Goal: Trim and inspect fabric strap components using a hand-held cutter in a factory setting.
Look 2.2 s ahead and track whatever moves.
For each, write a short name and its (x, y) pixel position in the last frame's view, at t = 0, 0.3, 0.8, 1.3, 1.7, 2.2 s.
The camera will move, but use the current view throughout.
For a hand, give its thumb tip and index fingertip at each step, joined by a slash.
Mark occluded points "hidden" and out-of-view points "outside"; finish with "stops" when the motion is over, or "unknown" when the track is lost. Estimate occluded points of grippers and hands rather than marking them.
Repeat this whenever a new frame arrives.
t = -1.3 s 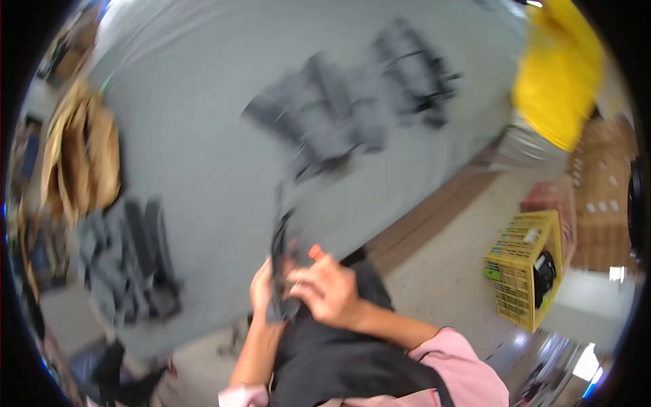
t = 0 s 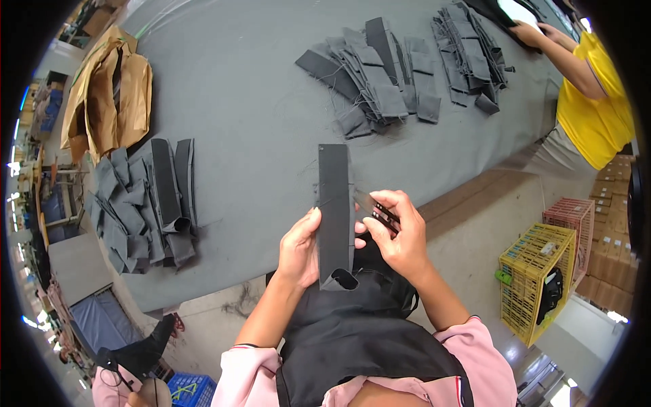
dark gray fabric strap: (335, 216) (331, 218) (333, 223) (333, 223) (336, 225) (343, 234)
small black thread snips: (377, 211) (372, 209) (381, 213) (379, 212) (357, 206) (376, 198)
left hand: (312, 206)/(347, 202) (308, 209)/(339, 203) (308, 213)/(339, 204) (311, 213)/(341, 205) (317, 214)/(346, 207) (329, 227)/(345, 202)
right hand: (370, 215)/(379, 197) (370, 216)/(377, 200) (374, 212)/(378, 200) (374, 213)/(378, 199) (359, 211)/(360, 195) (369, 202)/(374, 185)

